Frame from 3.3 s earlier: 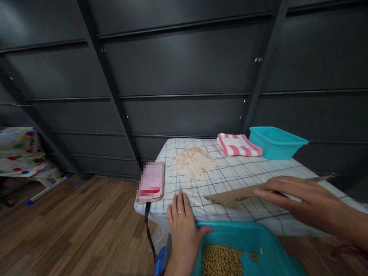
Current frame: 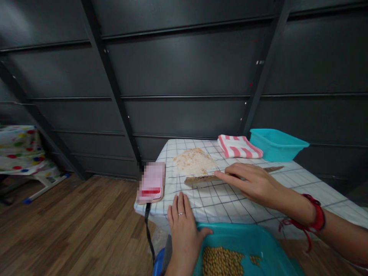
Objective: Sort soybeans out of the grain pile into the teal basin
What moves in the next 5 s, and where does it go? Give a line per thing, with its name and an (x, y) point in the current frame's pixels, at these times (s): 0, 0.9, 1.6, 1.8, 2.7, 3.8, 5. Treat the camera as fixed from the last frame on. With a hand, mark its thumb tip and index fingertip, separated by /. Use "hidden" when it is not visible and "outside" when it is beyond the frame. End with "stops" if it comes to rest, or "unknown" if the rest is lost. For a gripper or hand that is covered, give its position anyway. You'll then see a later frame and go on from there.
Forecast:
brown cardboard strip: (229, 176) (233, 183) (239, 190) (246, 192) hidden (243, 168) (246, 178)
right hand: (234, 178)/(216, 173) (238, 187)/(222, 184) (255, 189)/(234, 190) (270, 188)/(246, 191) unknown

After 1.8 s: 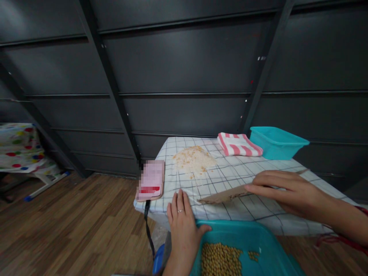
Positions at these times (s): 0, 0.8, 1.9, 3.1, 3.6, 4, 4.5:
brown cardboard strip: (246, 190) hidden (243, 165) (246, 175) (256, 178) (257, 182) (261, 185)

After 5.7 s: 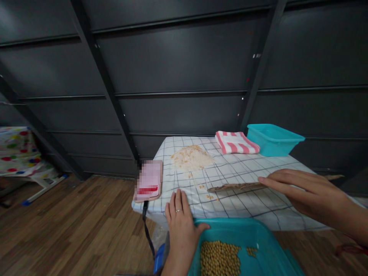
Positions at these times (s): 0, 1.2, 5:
brown cardboard strip: (262, 185) (247, 185) (267, 181)
right hand: (285, 182)/(263, 180) (268, 183)/(243, 184) (289, 178)/(263, 175)

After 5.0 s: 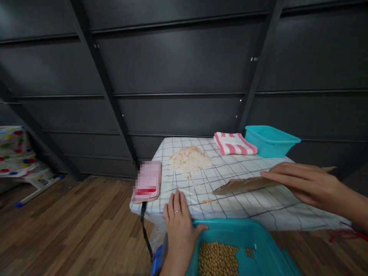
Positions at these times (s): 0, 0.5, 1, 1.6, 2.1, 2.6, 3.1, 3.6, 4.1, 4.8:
brown cardboard strip: (265, 181) (254, 177) (243, 173) (238, 171) (252, 180) (239, 167) (231, 164) (218, 163) (221, 165) (230, 176)

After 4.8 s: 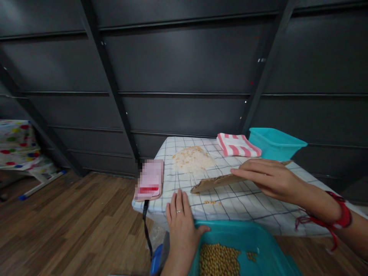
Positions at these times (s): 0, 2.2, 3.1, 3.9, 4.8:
brown cardboard strip: (238, 178) hidden (240, 160) (245, 165) (248, 176)

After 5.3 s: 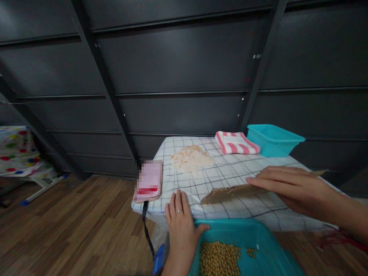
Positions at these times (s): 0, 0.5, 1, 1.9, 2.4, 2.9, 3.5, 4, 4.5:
brown cardboard strip: (254, 189) (264, 170) (225, 140) (237, 169) (236, 170) (222, 167) (213, 166) (210, 144) (214, 144)
right hand: (276, 182)/(247, 182) (281, 167)/(253, 158) (226, 137)/(215, 132) (247, 165)/(229, 164) (244, 173)/(228, 172) (225, 171)/(213, 168) (216, 172)/(207, 172) (220, 139)/(207, 137) (219, 142)/(207, 139)

